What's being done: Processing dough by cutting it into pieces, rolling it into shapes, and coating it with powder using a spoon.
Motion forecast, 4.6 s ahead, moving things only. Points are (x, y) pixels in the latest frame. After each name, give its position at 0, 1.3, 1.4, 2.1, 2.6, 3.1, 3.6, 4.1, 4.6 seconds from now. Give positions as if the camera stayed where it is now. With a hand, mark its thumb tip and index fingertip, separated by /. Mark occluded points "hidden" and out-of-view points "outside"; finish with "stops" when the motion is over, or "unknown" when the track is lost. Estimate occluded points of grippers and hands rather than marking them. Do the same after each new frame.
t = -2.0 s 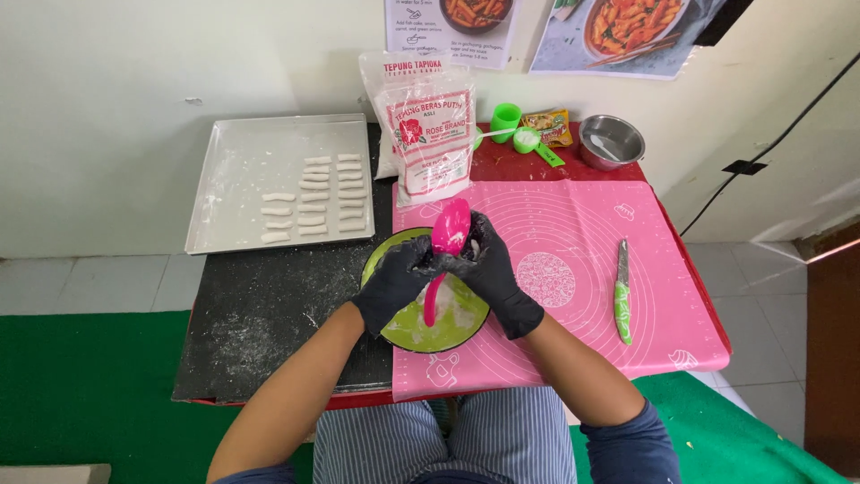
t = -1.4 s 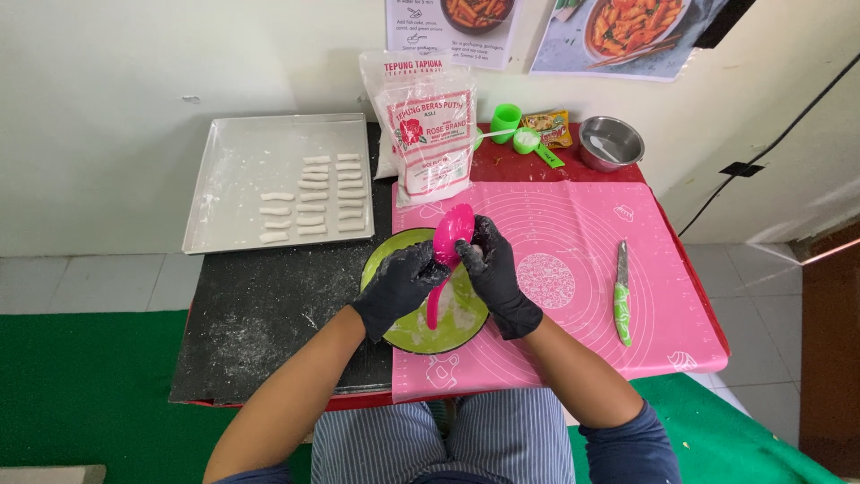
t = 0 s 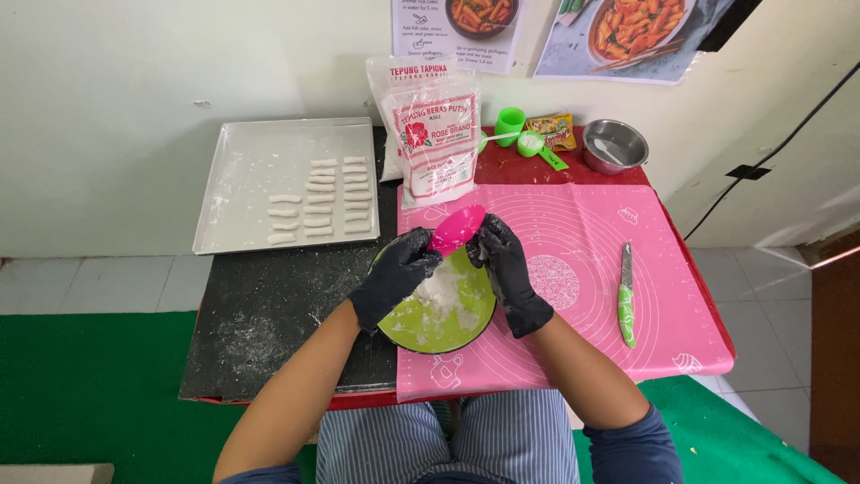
right hand: (484, 231)/(474, 223) (457, 239)/(470, 211) (456, 237)/(470, 210) (473, 232)/(474, 220) (457, 234)/(468, 216) (458, 236)/(470, 216) (464, 235)/(471, 224) (475, 237)/(477, 226) (474, 234)/(469, 225)

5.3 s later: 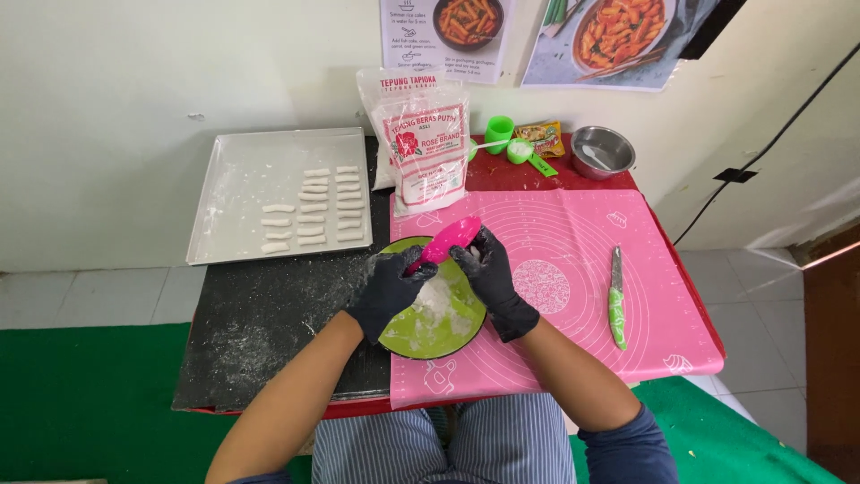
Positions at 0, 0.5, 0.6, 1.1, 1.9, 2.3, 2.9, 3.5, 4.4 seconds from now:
left hand: (441, 264)/(431, 264) (442, 265)/(434, 264) (445, 269)/(436, 263) (431, 262)/(423, 262) (416, 253)/(413, 250) (413, 251)/(413, 252) (419, 254)/(418, 244) (414, 239)/(417, 261) (433, 270)/(427, 248)
right hand: (448, 245)/(456, 229) (474, 235)/(467, 248) (475, 235)/(463, 248) (446, 245)/(452, 233) (463, 243)/(451, 241) (441, 244)/(449, 234) (469, 246)/(463, 249) (461, 254)/(453, 250) (449, 251)/(455, 234)

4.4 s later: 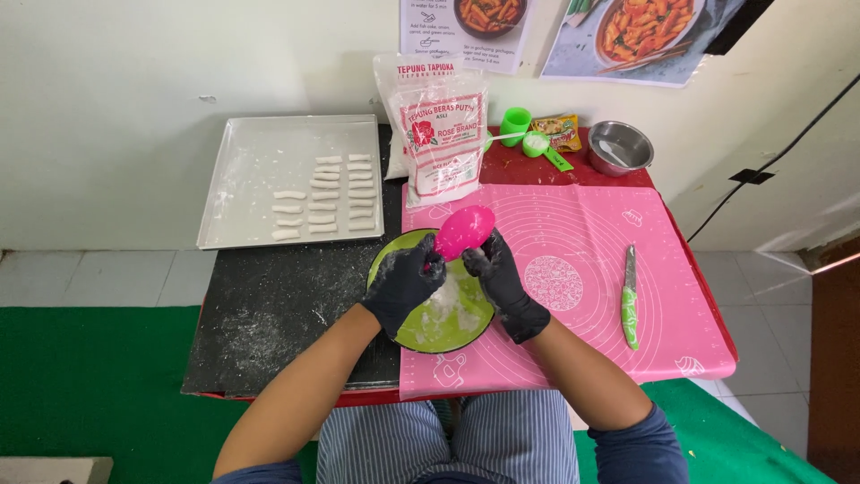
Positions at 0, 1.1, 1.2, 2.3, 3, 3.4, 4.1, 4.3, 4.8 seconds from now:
pink plastic spoon: (458, 235) (459, 246) (458, 246) (460, 243) (454, 251) (447, 246) (451, 252) (451, 251) (442, 243)
left hand: (444, 264)/(438, 241) (438, 258)/(443, 242) (439, 259)/(442, 244) (435, 244)/(436, 255) (435, 263)/(433, 252) (419, 244)/(419, 272) (427, 247)/(418, 271) (427, 246)/(420, 268) (417, 240)/(420, 263)
right hand: (461, 246)/(466, 229) (477, 248)/(473, 247) (476, 249)/(472, 248) (448, 256)/(469, 226) (476, 243)/(473, 243) (480, 238)/(474, 249) (492, 240)/(480, 258) (487, 242)/(476, 260) (469, 255)/(461, 262)

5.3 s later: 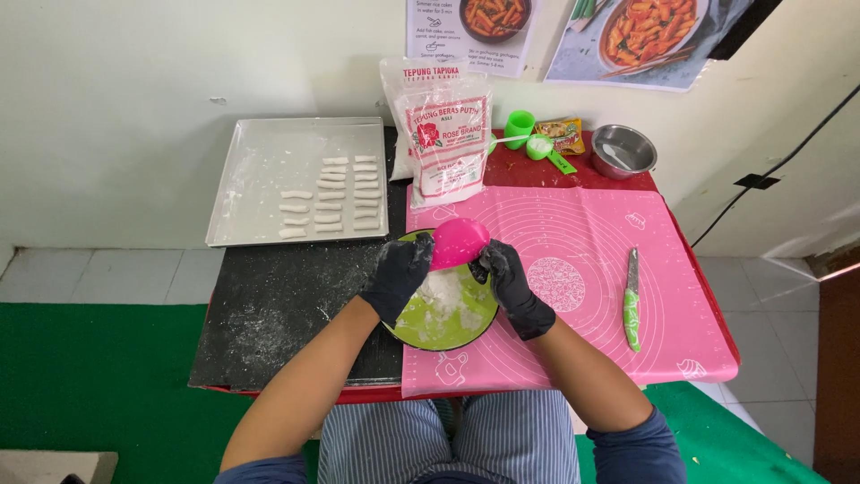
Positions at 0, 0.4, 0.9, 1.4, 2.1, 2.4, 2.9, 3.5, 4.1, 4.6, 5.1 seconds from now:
left hand: (428, 238)/(424, 265) (439, 243)/(431, 267) (449, 264)/(440, 259) (449, 261)/(435, 238) (433, 261)/(435, 235) (434, 271)/(437, 247) (441, 261)/(434, 256) (431, 262)/(434, 250) (443, 270)/(441, 249) (457, 270)/(452, 249) (440, 276)/(447, 248)
right hand: (483, 254)/(474, 263) (472, 253)/(468, 249) (483, 249)/(475, 246) (467, 255)/(464, 250) (460, 258)/(459, 250) (460, 265)/(461, 260) (459, 263)/(462, 260) (460, 260)/(464, 259) (459, 256)/(465, 247) (460, 257)/(466, 244) (474, 259)/(466, 249)

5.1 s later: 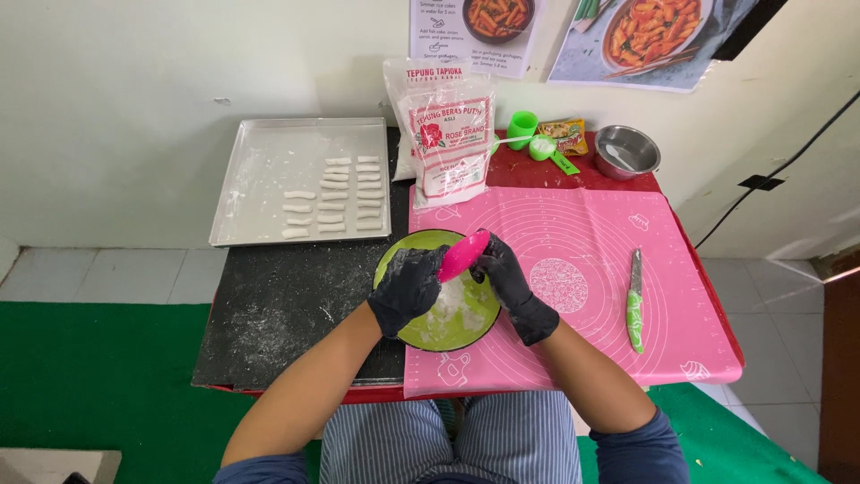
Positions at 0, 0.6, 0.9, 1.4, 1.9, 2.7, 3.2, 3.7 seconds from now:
pink plastic spoon: (458, 258) (455, 256) (452, 252) (452, 246) (452, 245) (453, 248) (464, 237) (446, 213)
left hand: (442, 276)/(449, 249) (436, 268)/(446, 241) (439, 275)/(442, 236) (444, 268)/(437, 228) (443, 267)/(439, 224) (446, 269)/(441, 226) (451, 255)/(446, 203) (428, 237)/(456, 261)
right hand: (476, 259)/(467, 250) (466, 266)/(461, 245) (450, 269)/(452, 242) (460, 257)/(458, 234) (448, 261)/(459, 228) (476, 249)/(467, 235) (501, 240)/(492, 222) (504, 221)/(494, 212)

